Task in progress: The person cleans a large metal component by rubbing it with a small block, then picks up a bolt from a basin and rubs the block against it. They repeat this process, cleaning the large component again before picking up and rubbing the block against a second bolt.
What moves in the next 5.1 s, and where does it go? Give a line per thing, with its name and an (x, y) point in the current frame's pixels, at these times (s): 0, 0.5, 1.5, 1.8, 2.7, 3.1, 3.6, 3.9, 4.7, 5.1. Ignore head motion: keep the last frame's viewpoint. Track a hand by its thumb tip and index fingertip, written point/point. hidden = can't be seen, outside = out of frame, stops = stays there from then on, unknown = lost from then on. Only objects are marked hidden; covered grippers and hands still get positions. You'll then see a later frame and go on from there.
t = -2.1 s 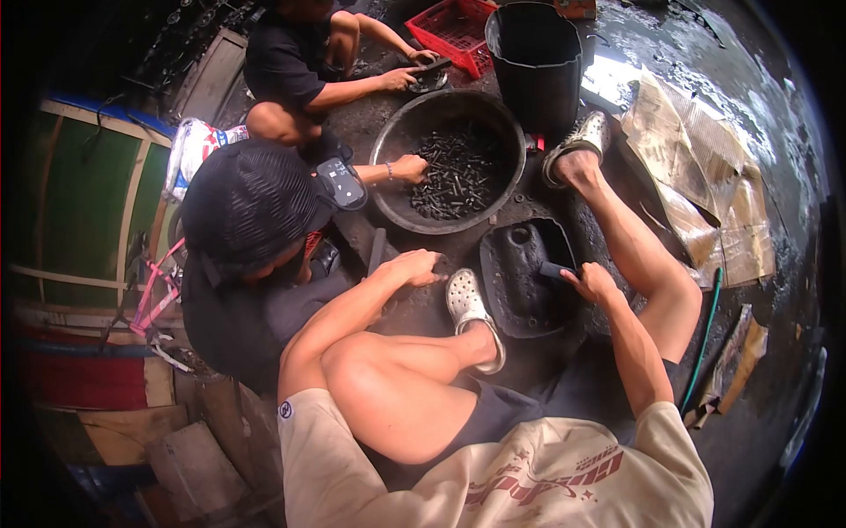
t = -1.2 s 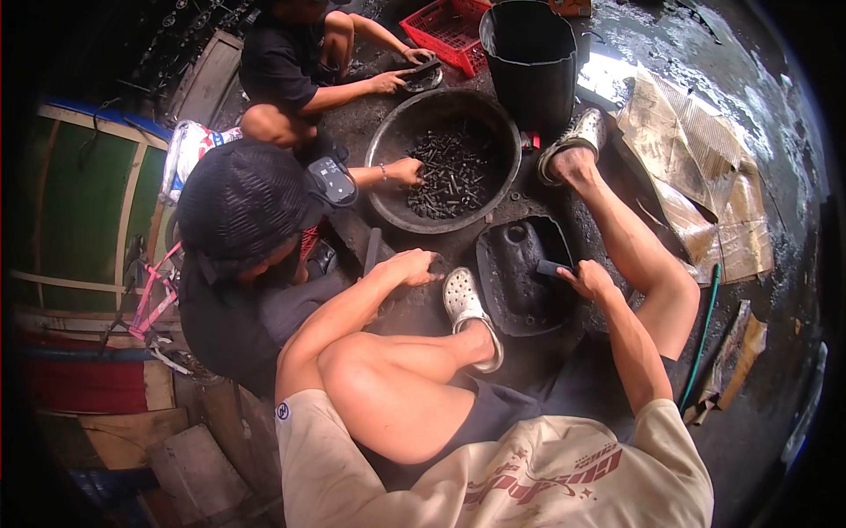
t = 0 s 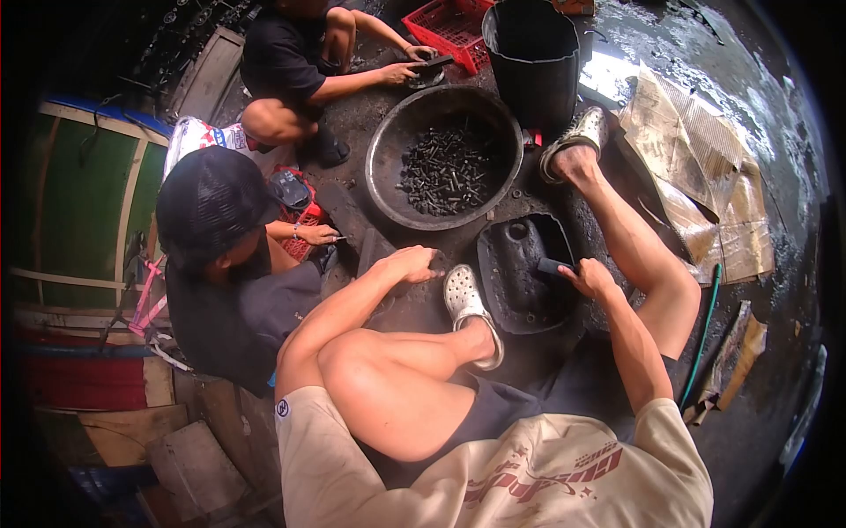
dark blue-gray abrasive block: (551, 267) (552, 267) (552, 268) (552, 268) (552, 267) (553, 267) (551, 268) (552, 267) (553, 255) (560, 249)
left hand: (439, 275)/(440, 259) (440, 276)/(439, 258) (440, 275)/(437, 259) (440, 276)/(436, 260) (423, 201)/(468, 239) (404, 196)/(462, 223) (443, 291)/(439, 277) (444, 281)/(441, 260) stops
right hand: (560, 269)/(584, 277) (559, 269)/(585, 278) (560, 269)/(585, 277) (560, 269)/(585, 277) (560, 269)/(585, 278) (559, 269)/(584, 279) (557, 272)/(577, 281) (557, 271)/(576, 282) (563, 259)/(580, 273) (571, 249)/(584, 273)

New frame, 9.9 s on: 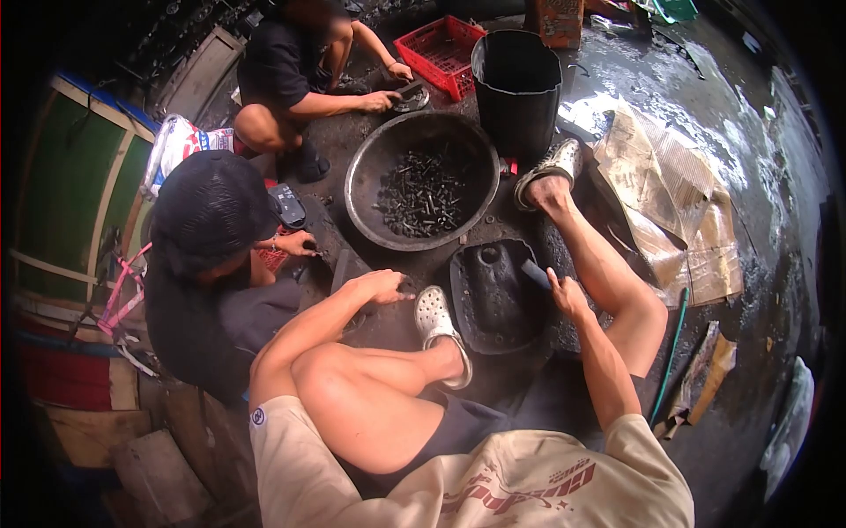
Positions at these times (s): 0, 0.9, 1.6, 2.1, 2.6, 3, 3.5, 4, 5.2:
dark blue-gray abrasive block: (537, 275) (538, 266) (544, 271) (539, 263) (546, 262) (542, 258) (515, 256) (506, 261) (514, 299)
dark metal bolt: hidden hidden hidden hidden hidden (393, 209) (446, 254) (484, 281) (488, 304)
left hand: (411, 300)/(407, 285) (413, 299)/(406, 283) (412, 196)/(406, 186) (418, 204)/(426, 193) (414, 212)/(419, 194) (392, 215)/(382, 209) (440, 262)/(451, 261) (485, 293)/(482, 292) (491, 310)/(492, 301)
right hand: (550, 269)/(556, 294) (549, 265)/(557, 291) (555, 272)/(564, 300) (549, 264)/(556, 289) (556, 263)/(560, 289) (552, 259)/(556, 287) (523, 263)/(523, 291) (515, 275)/(513, 304) (517, 305)/(523, 326)

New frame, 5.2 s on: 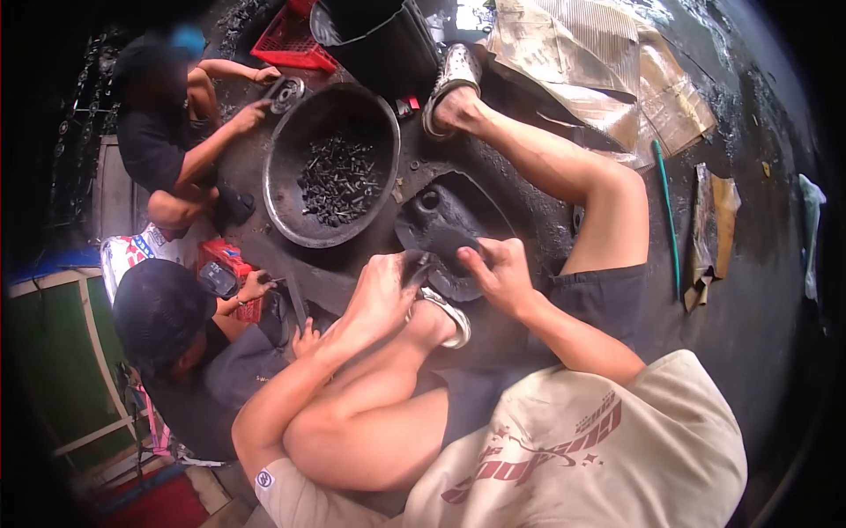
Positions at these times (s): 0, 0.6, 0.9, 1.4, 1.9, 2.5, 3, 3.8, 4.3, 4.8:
dark blue-gray abrasive block: (449, 246) (450, 245) (479, 206) (470, 212) (433, 227) (431, 223) (445, 208) (465, 241) (460, 238) (457, 234)
dark metal bolt: (422, 265) (429, 273) (436, 257) (424, 251) (438, 252) (438, 259) (420, 256) (427, 241) (423, 232) (423, 233)
left hand: (427, 272)/(427, 259) (436, 278)/(431, 277) (430, 273)/(442, 270) (405, 258)/(418, 254) (415, 262)/(424, 264) (440, 268)/(440, 275) (429, 257)/(437, 251) (432, 260)/(433, 264) (419, 243)/(418, 239) (428, 249)/(424, 249)
right hand: (454, 251)/(476, 267) (454, 253)/(469, 267) (487, 217)/(501, 247) (477, 223)/(486, 251) (452, 245)/(467, 282) (451, 239)/(465, 275) (460, 225)/(472, 263) (474, 254)/(485, 276) (471, 248)/(480, 268) (468, 240)/(475, 260)

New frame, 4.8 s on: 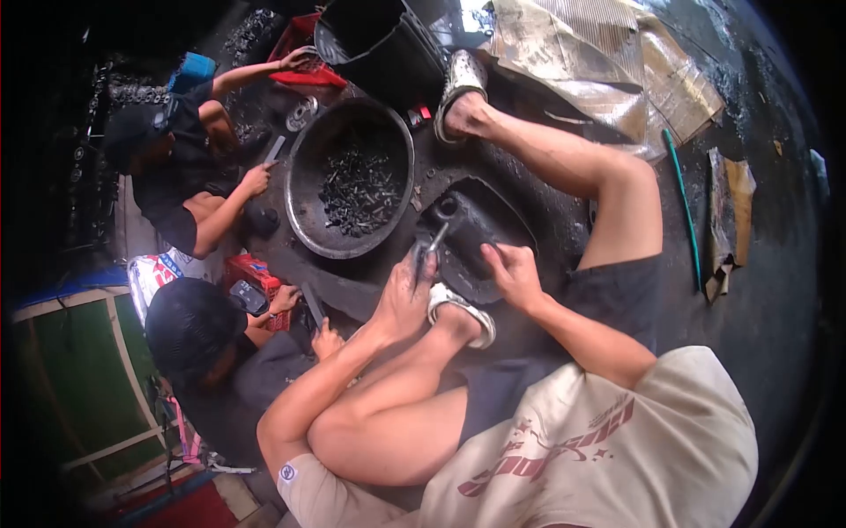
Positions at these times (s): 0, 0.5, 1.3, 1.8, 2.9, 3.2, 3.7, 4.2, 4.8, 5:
dark blue-gray abrasive block: (472, 239) (497, 202) (524, 184) (521, 182) (430, 220) (431, 226) (417, 236) (459, 260) (468, 250) (460, 255)
dark metal bolt: (436, 240) (458, 216) (446, 206) (441, 202) (422, 242) (425, 250) (422, 273) (420, 260) (428, 269) (428, 266)
left hand: (441, 255)/(438, 255) (428, 251)/(428, 248) (441, 207)/(446, 199) (432, 207)/(425, 187) (431, 257)/(423, 257) (426, 264)/(432, 263) (432, 271)/(428, 267) (421, 272)/(420, 262) (424, 281)/(424, 266) (427, 285)/(426, 274)
right hand: (482, 244)/(491, 262) (507, 219)/(514, 248) (532, 195)/(535, 225) (527, 195)/(531, 224) (441, 240)/(459, 267) (445, 244)/(458, 271) (433, 248)/(455, 269) (467, 263)/(488, 275) (479, 253)/(493, 272) (471, 260)/(484, 275)

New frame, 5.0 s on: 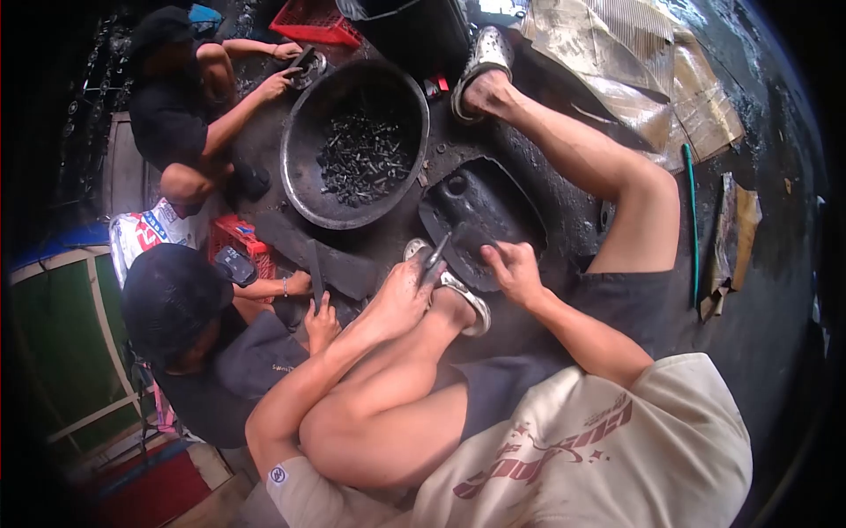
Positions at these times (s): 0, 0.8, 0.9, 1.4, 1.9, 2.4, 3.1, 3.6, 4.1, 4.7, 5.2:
dark blue-gray abrasive block: (472, 242) (468, 193) (465, 189) (446, 191) (475, 246) (460, 262) (475, 252) (453, 273) (464, 264) (467, 258) (465, 268)
dark metal bolt: (439, 251) (443, 251) (443, 249) (436, 261) (419, 265) (433, 275) (442, 268) (435, 258) (427, 256) (421, 259) (425, 252)
left hand: (436, 271)/(435, 259) (433, 271)/(441, 237) (440, 278)/(446, 238) (438, 298)/(432, 231) (418, 294)/(410, 238) (430, 310)/(435, 253) (438, 304)/(437, 244) (442, 298)/(435, 230) (421, 285)/(418, 225) (418, 293)/(415, 231) (423, 282)/(417, 223)
right hand: (483, 248)/(494, 265) (460, 235)/(456, 240) (454, 233)/(451, 235) (440, 240)/(432, 249) (488, 245)/(507, 272) (475, 263)/(492, 275) (480, 252)/(501, 281) (468, 279)/(476, 310) (487, 272)/(514, 289) (494, 270)/(522, 288) (488, 274)/(515, 289)

